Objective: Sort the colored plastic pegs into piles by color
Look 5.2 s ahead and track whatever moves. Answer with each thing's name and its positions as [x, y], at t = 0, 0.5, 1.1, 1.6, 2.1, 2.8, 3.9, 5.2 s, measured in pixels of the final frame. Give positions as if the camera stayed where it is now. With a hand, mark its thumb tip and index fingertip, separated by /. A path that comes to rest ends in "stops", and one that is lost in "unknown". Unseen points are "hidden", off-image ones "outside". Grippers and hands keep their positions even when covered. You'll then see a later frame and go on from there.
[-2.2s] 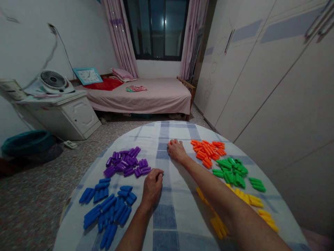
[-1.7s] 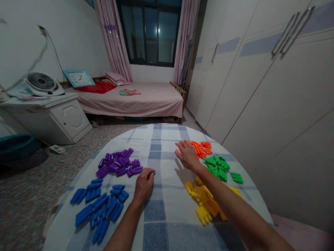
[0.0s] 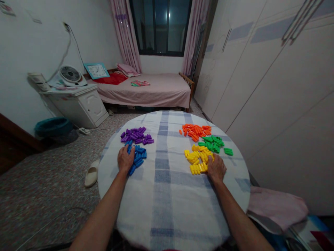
bunch of blue pegs: [137, 156] [162, 153] [161, 151] [161, 151] [161, 151] [161, 151] [162, 164] [167, 156]
bunch of yellow pegs: [198, 159] [175, 153] [174, 152] [174, 152] [174, 152] [174, 152] [172, 165] [179, 160]
bunch of purple pegs: [136, 136] [136, 136] [139, 137] [154, 136] [154, 144] [158, 142] [156, 141] [159, 130]
bunch of green pegs: [213, 144] [213, 144] [210, 145] [184, 146] [183, 155] [185, 157] [190, 161] [187, 165]
bunch of orange pegs: [196, 131] [196, 131] [196, 131] [196, 131] [188, 132] [178, 134] [180, 142] [182, 132]
left hand: [133, 147]/[128, 145] [157, 140]/[154, 136] [130, 134]/[129, 131] [159, 140]/[159, 135] [139, 127]/[139, 125] [164, 125]/[167, 126] [163, 186]/[171, 161] [175, 136]/[175, 131]
right hand: [210, 157]/[213, 155] [188, 144]/[189, 138] [217, 142]/[216, 139] [181, 144]/[181, 140] unknown

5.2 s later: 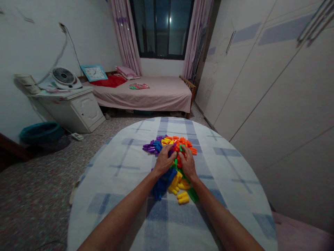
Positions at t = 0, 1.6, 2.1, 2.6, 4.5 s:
right hand: [180, 152]/[180, 147] [191, 146]/[192, 143] [177, 141]/[176, 137] [177, 130]/[175, 131] [184, 149]/[184, 145]

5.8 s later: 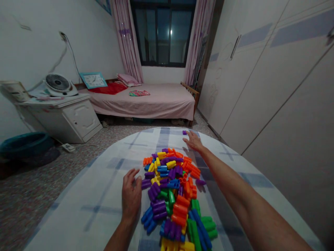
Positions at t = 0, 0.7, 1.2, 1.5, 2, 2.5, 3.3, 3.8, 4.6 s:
heap of mixed colored pegs: [172, 190] [172, 190] [172, 190] [172, 187] [172, 177] stops
green triple peg: hidden hidden hidden hidden [214, 226] [214, 226] [206, 221] [208, 224] [263, 231]
left hand: [139, 176]/[140, 170] [142, 176]/[143, 170] [151, 235]/[138, 218] unknown
right hand: [184, 139]/[186, 132] [191, 170]/[185, 165] outside/[215, 230] [191, 245]/[197, 222] [199, 243]/[197, 230] [217, 220]/[219, 207] [199, 213]/[202, 199] [202, 216]/[202, 204] [255, 221]/[261, 215]

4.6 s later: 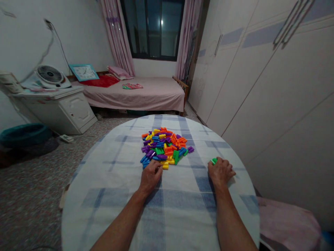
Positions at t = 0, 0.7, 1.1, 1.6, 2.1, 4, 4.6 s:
purple double peg: [190, 149] [190, 149] [190, 147] [206, 145] hidden [208, 152] [208, 152]
orange double peg: hidden hidden hidden hidden [183, 141] [184, 142] [199, 140]
left hand: [161, 166]/[163, 168] [161, 166]/[162, 169] [161, 166]/[162, 169] [161, 166]/[163, 169] [162, 167]/[163, 169] [142, 158]/[143, 156] [143, 159]/[144, 156]
right hand: [213, 161]/[217, 159] [193, 157]/[192, 149] [190, 151]/[186, 149] [205, 148]/[206, 145] [200, 150]/[198, 145] [179, 149]/[184, 145] [200, 140]/[200, 139]

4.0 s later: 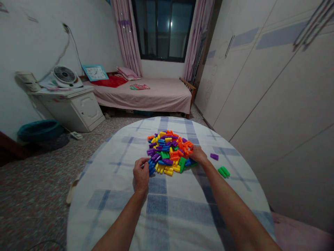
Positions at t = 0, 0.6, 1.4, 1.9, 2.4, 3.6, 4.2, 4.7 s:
orange double peg: [190, 147] [206, 145] stops
yellow triple peg: [160, 169] [160, 169] [160, 169] [160, 169] [160, 169] [162, 170] [134, 157] [138, 160]
right hand: [185, 154]/[190, 150] [207, 146]/[207, 144] [209, 159]/[210, 155] [223, 173]/[224, 174] [211, 159]/[209, 157] [201, 164]/[198, 160] stops

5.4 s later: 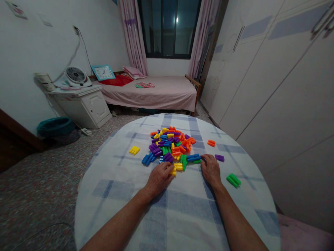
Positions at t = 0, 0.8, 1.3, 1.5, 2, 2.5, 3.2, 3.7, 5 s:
yellow double peg: [173, 172] [173, 170] [163, 160] [135, 148] [135, 151] [132, 153] [126, 156] stops
yellow double peg: [178, 167] [179, 163] [190, 163] [184, 169] stops
left hand: [172, 175]/[174, 168] [172, 173]/[174, 166] [163, 164]/[161, 156] [138, 150]/[133, 146] [137, 154]/[131, 146] [139, 150]/[140, 147] [145, 149]/[146, 144] [140, 151]/[142, 147] [162, 159]/[167, 153]
right hand: [204, 161]/[200, 157] [189, 162]/[185, 158] [189, 163]/[187, 162] [186, 169]/[184, 167] [202, 158]/[199, 158] [204, 159]/[201, 158] stops

